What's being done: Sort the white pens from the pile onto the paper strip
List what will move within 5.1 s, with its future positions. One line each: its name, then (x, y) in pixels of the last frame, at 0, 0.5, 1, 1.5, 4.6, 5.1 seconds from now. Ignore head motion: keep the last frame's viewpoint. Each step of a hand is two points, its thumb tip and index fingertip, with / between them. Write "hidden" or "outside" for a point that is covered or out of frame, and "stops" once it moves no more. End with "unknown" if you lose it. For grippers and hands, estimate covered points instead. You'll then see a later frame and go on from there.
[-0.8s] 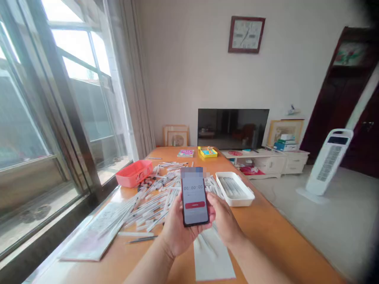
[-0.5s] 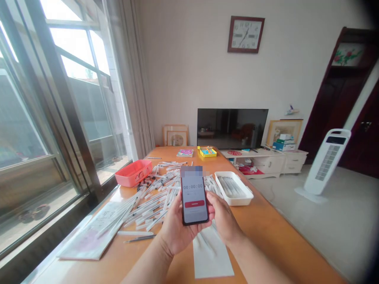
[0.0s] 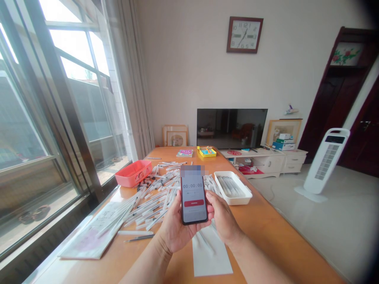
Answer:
black smartphone: (193, 194) (190, 194) (182, 190) (161, 199) hidden hidden
left hand: (182, 193)/(207, 198) (180, 192)/(205, 197) (172, 190)/(196, 192) (149, 199)/(175, 202) unknown
right hand: (208, 193)/(200, 201) (208, 193)/(196, 199) (211, 191)/(200, 191) (210, 193)/(199, 192) (252, 179)/(245, 178) (230, 183)/(229, 182)

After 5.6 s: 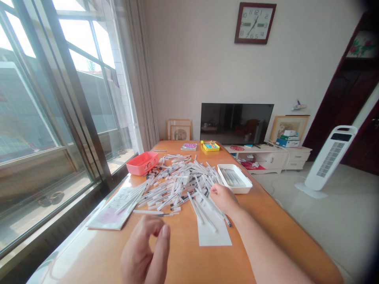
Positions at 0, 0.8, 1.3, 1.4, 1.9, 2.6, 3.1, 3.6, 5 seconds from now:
white pen barrel: hidden hidden hidden hidden hidden hidden hidden (171, 179) (181, 177)
thin pen refill: hidden hidden hidden hidden hidden hidden hidden (202, 183) (205, 174)
right hand: (213, 193)/(212, 195) (209, 191)/(205, 191) (211, 199)/(207, 198) (211, 199)/(208, 198) (212, 204)/(213, 204) (213, 204)/(215, 206) (216, 198)/(215, 199) (210, 188)/(207, 188) (219, 176)/(212, 175)

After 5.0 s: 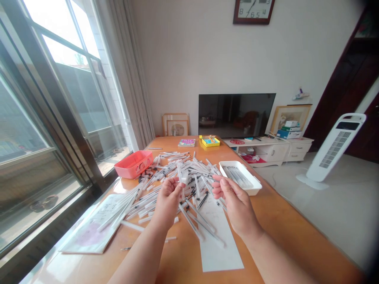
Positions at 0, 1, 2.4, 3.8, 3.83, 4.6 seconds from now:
white pen barrel: (177, 182) (190, 191) (196, 198) (186, 195) (186, 195) (193, 191)
thin pen refill: (206, 179) (214, 186) (210, 192) hidden hidden hidden
small black pen tip: hidden hidden hidden (202, 198) (202, 198) (202, 190)
left hand: (183, 183)/(181, 180) (188, 195)/(191, 200) (193, 204)/(197, 209) (188, 192)/(192, 197) (188, 192)/(192, 197) (192, 193)/(193, 201)
right hand: (224, 182)/(215, 179) (239, 177)/(230, 183) (225, 179)/(221, 183) (201, 199)/(201, 200) (202, 199)/(201, 201) (204, 192)/(204, 190)

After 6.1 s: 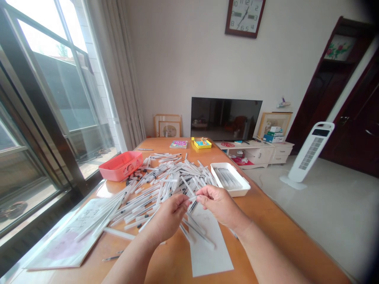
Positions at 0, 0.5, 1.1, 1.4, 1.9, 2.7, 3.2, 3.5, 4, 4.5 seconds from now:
white pen barrel: (192, 199) (192, 199) (193, 200) (193, 200) (194, 200) (196, 200) (197, 198) (201, 191) (189, 189) (182, 208)
left hand: (191, 202)/(189, 211) (191, 202)/(191, 208) (191, 203)/(192, 209) (191, 203)/(192, 208) (191, 207)/(190, 212) (193, 205)/(193, 216) (193, 206)/(191, 211) (179, 190)/(178, 195) (168, 186)/(166, 192) (167, 186)/(166, 192)
right hand: (198, 197)/(197, 198) (200, 193)/(201, 201) (199, 194)/(204, 206) (200, 192)/(203, 204) (200, 190)/(206, 203) (202, 188)/(205, 201) (205, 185)/(201, 193) (206, 190)/(202, 190) (197, 200)/(192, 198) (188, 207)/(185, 205)

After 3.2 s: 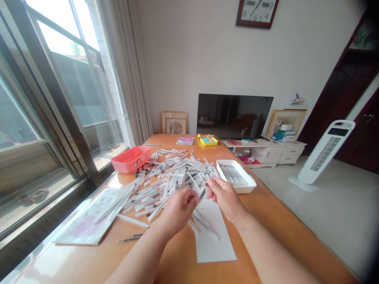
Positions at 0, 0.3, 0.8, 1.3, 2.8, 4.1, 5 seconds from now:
white pen barrel: (203, 191) (207, 186) (195, 183) (188, 200) (189, 190) (189, 191) (235, 160)
left hand: (199, 198)/(197, 203) (186, 182)/(185, 188) (175, 179)/(173, 184) (175, 179)/(173, 184) (182, 181)/(177, 186) (185, 183)/(183, 190) (174, 178)/(173, 178)
right hand: (211, 179)/(207, 187) (212, 185)/(208, 184) (203, 193)/(198, 192) (194, 200)/(191, 198) (193, 196)/(192, 193) (195, 195)/(193, 198) (244, 169)/(242, 172)

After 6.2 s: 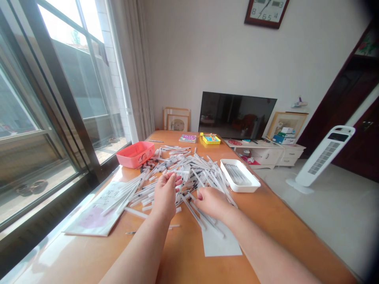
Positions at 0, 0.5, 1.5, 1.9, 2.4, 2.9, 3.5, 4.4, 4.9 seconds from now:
bunch of white pens: (204, 219) (204, 219) (204, 219) (206, 220) (201, 198) (204, 177) (207, 193) (209, 199) (209, 199)
left hand: (177, 173)/(175, 174) (179, 174)/(178, 175) (195, 194)/(201, 191) (189, 194)/(195, 194) (175, 181)/(177, 180) (187, 189)/(180, 177) (176, 198)/(181, 190) (181, 187)/(181, 175) (170, 174)/(170, 169)
right hand: (197, 202)/(201, 203) (205, 198)/(207, 199) (210, 194)/(208, 195) (197, 206)/(204, 204) (206, 204)/(204, 200) (204, 167)/(206, 166) (199, 177)/(200, 176) (210, 158)/(208, 158) (196, 187)/(196, 192)

